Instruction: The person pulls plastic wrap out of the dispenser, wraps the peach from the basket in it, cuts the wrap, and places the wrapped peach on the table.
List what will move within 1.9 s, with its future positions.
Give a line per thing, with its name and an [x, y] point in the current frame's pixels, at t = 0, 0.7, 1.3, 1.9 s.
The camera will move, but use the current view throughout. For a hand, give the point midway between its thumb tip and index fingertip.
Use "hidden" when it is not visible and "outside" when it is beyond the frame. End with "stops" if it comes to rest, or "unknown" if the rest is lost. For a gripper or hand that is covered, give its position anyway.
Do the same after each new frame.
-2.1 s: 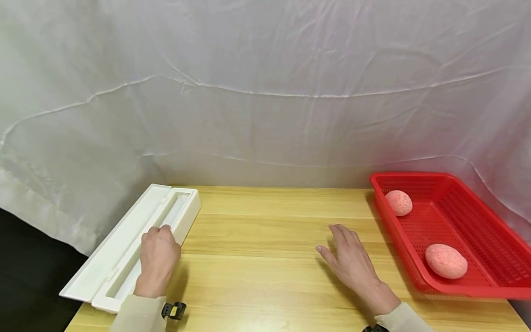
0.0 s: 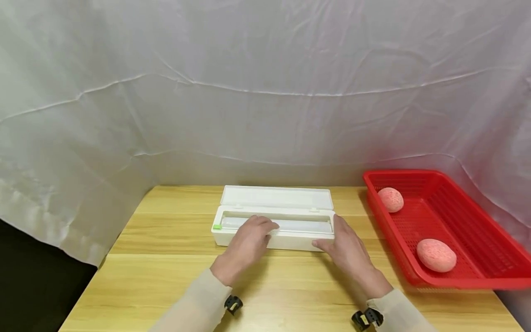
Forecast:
white plastic wrap dispenser: [275, 220] [276, 221] [279, 212] [282, 201]
left hand: [273, 231] [229, 222] [233, 215] [238, 205]
right hand: [322, 229] [323, 228] [327, 218] [326, 205]

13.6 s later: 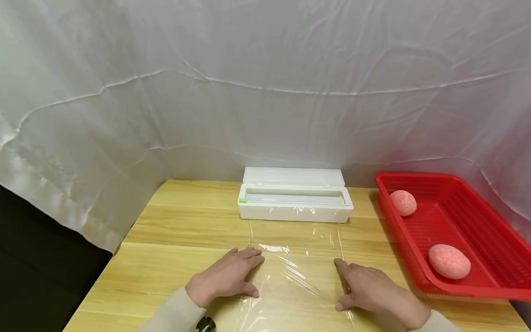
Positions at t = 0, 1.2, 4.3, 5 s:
pink and yellow peach: [450, 261] [450, 261] [440, 244] [406, 205]
right hand: [337, 284] [336, 279] [434, 234] [403, 203]

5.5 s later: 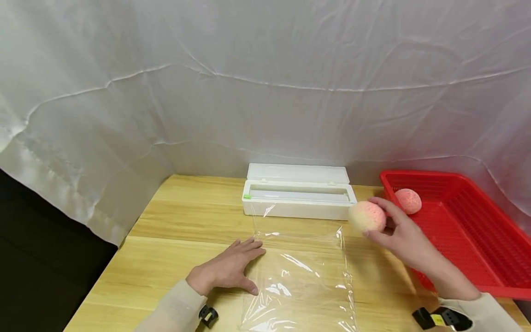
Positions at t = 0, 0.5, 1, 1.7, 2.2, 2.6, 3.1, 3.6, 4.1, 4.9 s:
clear plastic wrap sheet: [300, 275] [300, 275] [300, 275] [300, 275] [300, 275] [298, 267] [300, 265] [300, 258] [300, 250] [304, 250]
pink and yellow peach: [368, 218] [317, 256] [301, 291] [303, 297] [303, 297] [303, 297] [303, 297] [302, 293] [301, 287] [300, 278]
right hand: [366, 215] [318, 257] [302, 289] [306, 293] [315, 287] [324, 287] [311, 305] [305, 293] [300, 281] [318, 265]

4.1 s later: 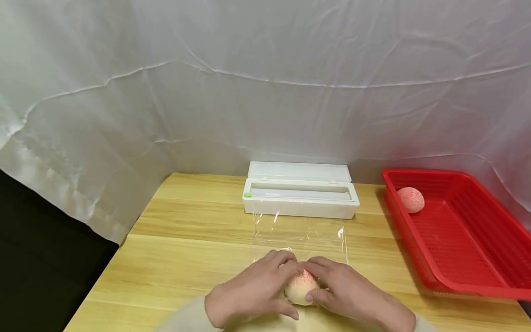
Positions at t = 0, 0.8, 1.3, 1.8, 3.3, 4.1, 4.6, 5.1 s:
clear plastic wrap sheet: [300, 251] [304, 250] [304, 250] [306, 248] [300, 240] [301, 230] [302, 227] [302, 225]
pink and yellow peach: [301, 287] [300, 278] [300, 276] [300, 272] [300, 264] [303, 258] [302, 252] [301, 245]
left hand: [304, 291] [304, 270] [304, 267] [300, 259] unknown
right hand: [301, 280] [319, 265] [340, 266] [348, 245] [298, 262] [301, 250] [301, 254] [299, 247]

